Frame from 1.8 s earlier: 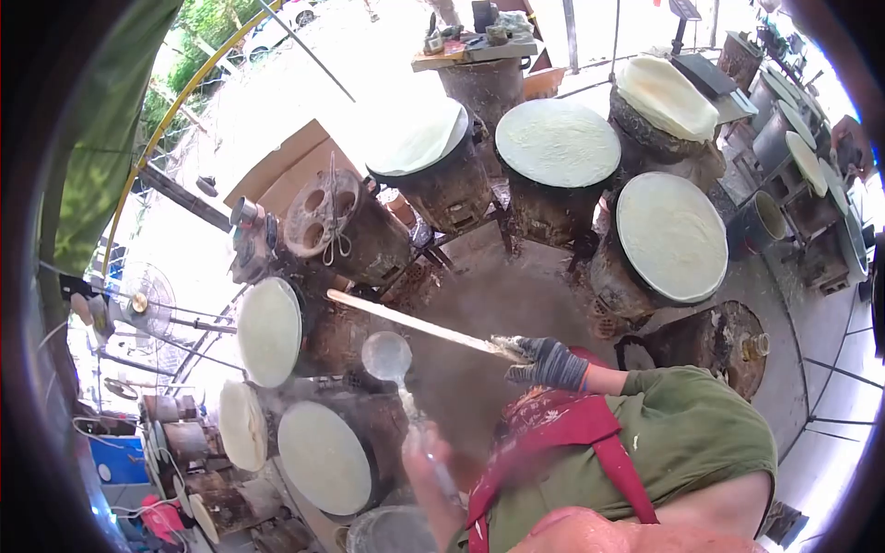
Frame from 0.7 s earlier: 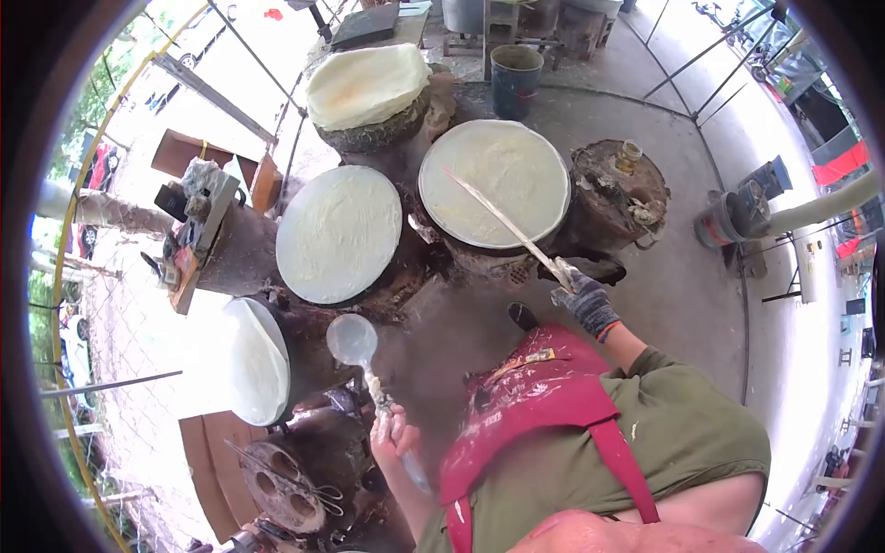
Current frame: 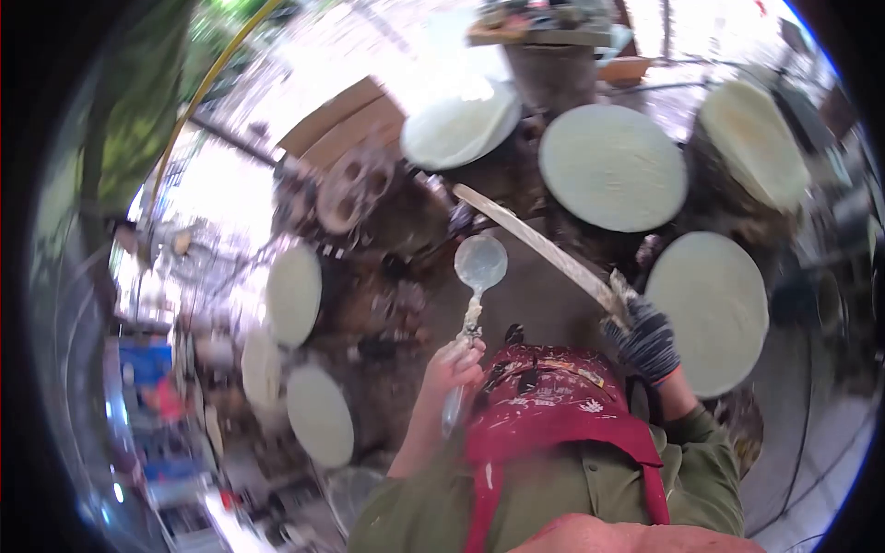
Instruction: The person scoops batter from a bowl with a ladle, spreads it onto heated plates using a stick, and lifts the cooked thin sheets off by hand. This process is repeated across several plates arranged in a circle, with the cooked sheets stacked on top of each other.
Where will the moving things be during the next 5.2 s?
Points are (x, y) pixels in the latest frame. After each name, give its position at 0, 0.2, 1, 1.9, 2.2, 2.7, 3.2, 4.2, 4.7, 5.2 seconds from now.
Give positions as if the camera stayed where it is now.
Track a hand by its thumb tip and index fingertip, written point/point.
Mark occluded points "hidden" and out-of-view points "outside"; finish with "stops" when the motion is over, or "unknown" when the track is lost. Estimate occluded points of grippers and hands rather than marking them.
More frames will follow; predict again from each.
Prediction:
metal ladle: (472, 315) (433, 362) (302, 388) (283, 434) (279, 437) (292, 459) (315, 489) (330, 500) (353, 509) (401, 518)
long flat wooden spreading stick: (542, 249) (401, 311) (267, 403) (281, 443) (280, 442) (294, 465) (317, 498) (332, 506) (357, 522) (369, 507)
thin round cooked sheet: (293, 294) (293, 294) (293, 294) (296, 296) (309, 295) (290, 296) (260, 317) (253, 370) (263, 365) (263, 365)
left hand: (463, 342)/(479, 346) (431, 383)/(448, 380) (309, 411)/(320, 419) (282, 442)/(291, 429) (281, 442)/(283, 434) (294, 467)/(296, 457) (318, 496)/(319, 486) (332, 503)/(333, 496) (354, 507)/(360, 504) (402, 517)/(406, 515)
right hand: (607, 324)/(617, 286) (527, 328)/(517, 294) (300, 409)/(292, 389) (268, 268)/(258, 251) (276, 265)/(265, 254) (252, 278)/(246, 275) (222, 319)/(211, 312) (246, 381)/(244, 384) (265, 410)/(263, 410) (381, 503)/(383, 497)

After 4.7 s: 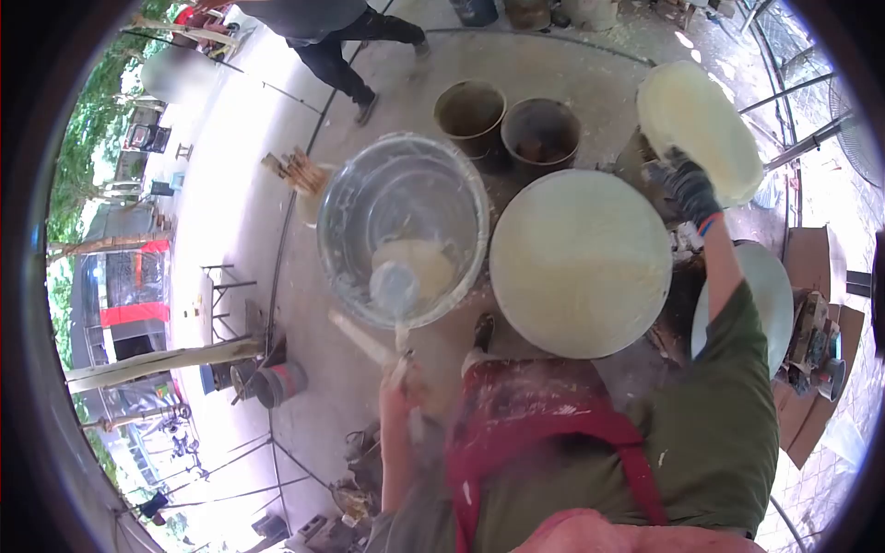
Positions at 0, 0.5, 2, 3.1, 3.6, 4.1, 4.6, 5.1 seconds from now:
metal ladle: (401, 336) (386, 304) (391, 322) (318, 334) (731, 428) (776, 343) (763, 298) (710, 309)
long flat wooden spreading stick: (376, 351) (409, 275) (390, 355) (559, 431) (721, 443) (770, 384) (770, 350) (792, 355)
left hand: (403, 366)/(409, 358) (387, 311)/(391, 318) (391, 325)/(392, 333) (324, 349)/(338, 362) (720, 425)/(712, 443) (774, 353)/(767, 346) (744, 324)/(743, 315) (697, 353)/(693, 351)
right hand: (648, 182)/(649, 164) (410, 329)/(420, 325) (390, 383)/(389, 387) (511, 483)/(524, 475) (670, 480)/(678, 473) (741, 415)/(740, 413) (752, 391)/(753, 387) (775, 398)/(774, 390)

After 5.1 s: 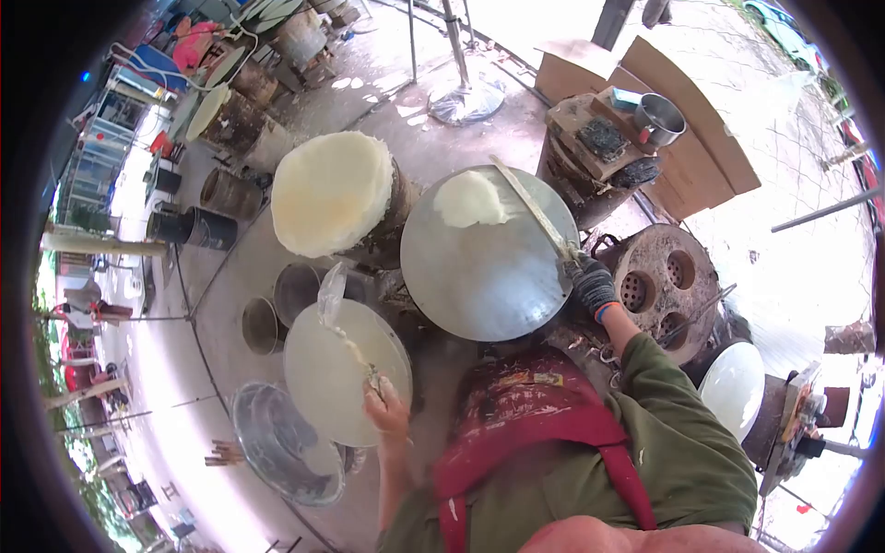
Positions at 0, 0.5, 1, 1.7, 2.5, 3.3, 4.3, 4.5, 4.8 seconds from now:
metal ladle: (353, 348) (395, 362) (393, 378) (413, 323) (346, 381) (408, 411) (439, 398) (462, 381) (482, 291)
long flat wooden spreading stick: (535, 212) (480, 238) (479, 254) (488, 256) (483, 317) (520, 321) (563, 253) (549, 279) (555, 272)
left hand: (382, 380)/(385, 378) (418, 393)/(424, 401) (416, 407)/(420, 413) (416, 349)/(412, 354) (363, 414)/(369, 415) (431, 442)/(434, 439) (466, 436)/(463, 430) (480, 412)/(484, 413) (493, 307)/(494, 318)
right hand: (569, 260)/(568, 252) (540, 266)/(531, 258) (546, 255)/(534, 253) (541, 258)/(536, 252) (478, 350)/(484, 345) (556, 353)/(563, 350) (581, 303)/(581, 295) (585, 324)/(575, 323) (592, 317)/(587, 311)

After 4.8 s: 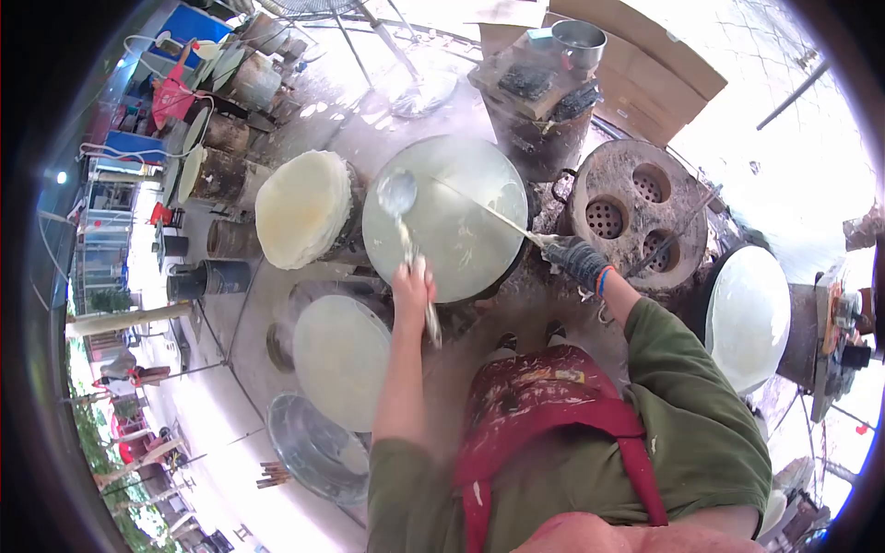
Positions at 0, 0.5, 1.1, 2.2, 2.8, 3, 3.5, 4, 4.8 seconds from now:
metal ladle: (408, 246) (430, 262) (370, 272) (742, 446) (789, 310) (784, 284) (783, 266) (785, 262) (789, 282)
long flat wooden spreading stick: (495, 214) (487, 250) (484, 252) (767, 419) (813, 341) (824, 317) (840, 270) (855, 271) (853, 436)
thin round cooked sheet: (748, 318) (748, 318) (748, 318) (748, 318) (753, 322) (762, 318) (789, 311) (808, 315) (816, 417)
left hand: (422, 258)/(428, 268) (442, 261)/(448, 269) (368, 296)/(374, 282) (725, 454)/(725, 466) (776, 319)/(777, 337) (776, 286)/(772, 308) (773, 265)/(777, 289) (779, 264)/(777, 285) (784, 279)/(779, 296)
right hand: (546, 249)/(543, 245) (507, 294)/(504, 293) (488, 315)/(496, 305) (732, 452)/(732, 451) (783, 376)/(788, 379) (794, 363)/(799, 364) (812, 344)/(821, 340) (828, 351)/(836, 343) (818, 461)/(824, 459)

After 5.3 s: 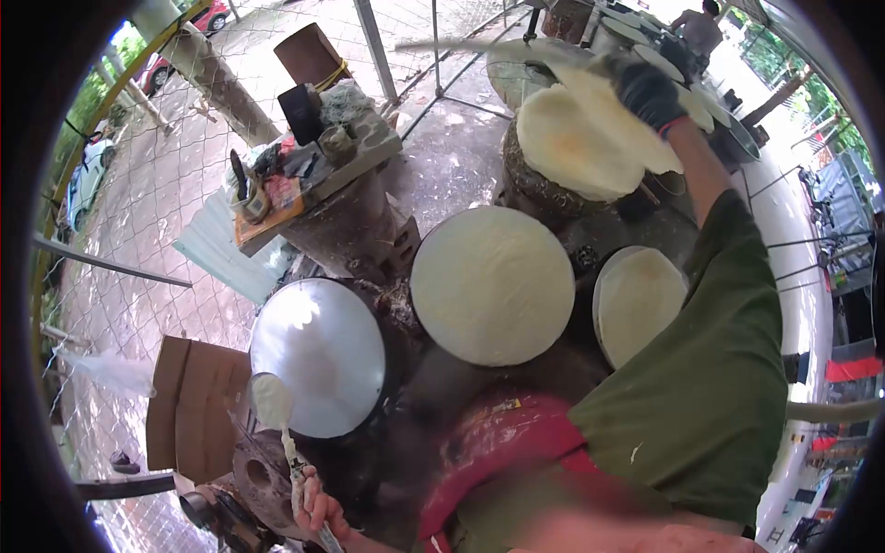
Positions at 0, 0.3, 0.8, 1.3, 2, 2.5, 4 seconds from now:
metal ladle: (290, 453) (350, 466) outside outside outside outside (377, 545)
long flat wooden spreading stick: (505, 50) (521, 159) (528, 179) outside outside outside (449, 385)
thin round cooked sheet: (615, 118) (586, 137) (574, 144) stops
left hand: (294, 487)/(307, 472) (358, 513)/(374, 491) outside outside outside outside outside/(398, 549)
right hand: (614, 73)/(609, 59) (590, 157)/(580, 147) (559, 202)/(559, 183) outside outside outside (520, 408)/(511, 402)

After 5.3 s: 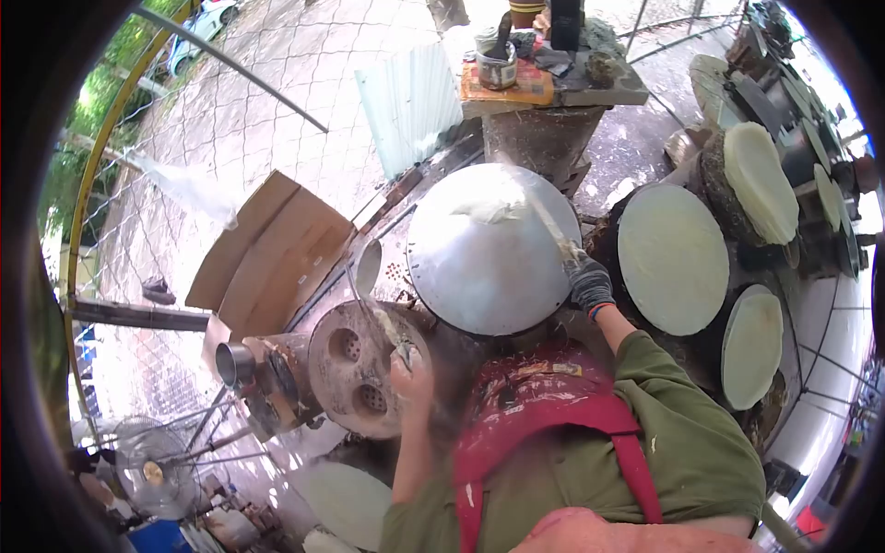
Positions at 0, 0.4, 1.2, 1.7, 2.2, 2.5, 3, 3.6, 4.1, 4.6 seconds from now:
metal ladle: (384, 321) (387, 354) (420, 375) (411, 331) (462, 354) (478, 361) (390, 405) (458, 410) (480, 391) (485, 399)
long flat wooden spreading stick: (546, 218) (540, 222) (506, 219) (508, 253) (517, 274) (537, 273) (524, 280) (514, 316) (539, 234) (581, 228)
left hand: (413, 354)/(413, 352) (419, 379)/(419, 381) (454, 391)/(456, 394) (435, 348)/(430, 355) (475, 390)/(468, 389) (484, 401)/(476, 391) (418, 439)/(418, 432) (490, 434)/(490, 429) (510, 416)/(510, 413) (515, 418)/(516, 417)
right hand: (568, 261)/(570, 252) (559, 248)/(557, 235) (547, 215)/(544, 218) (552, 235)/(546, 232) (581, 257)/(576, 255) (578, 326)/(559, 330) (530, 330)/(533, 327) (575, 328)/(579, 325) (587, 263)/(589, 261) (596, 272)/(596, 257)

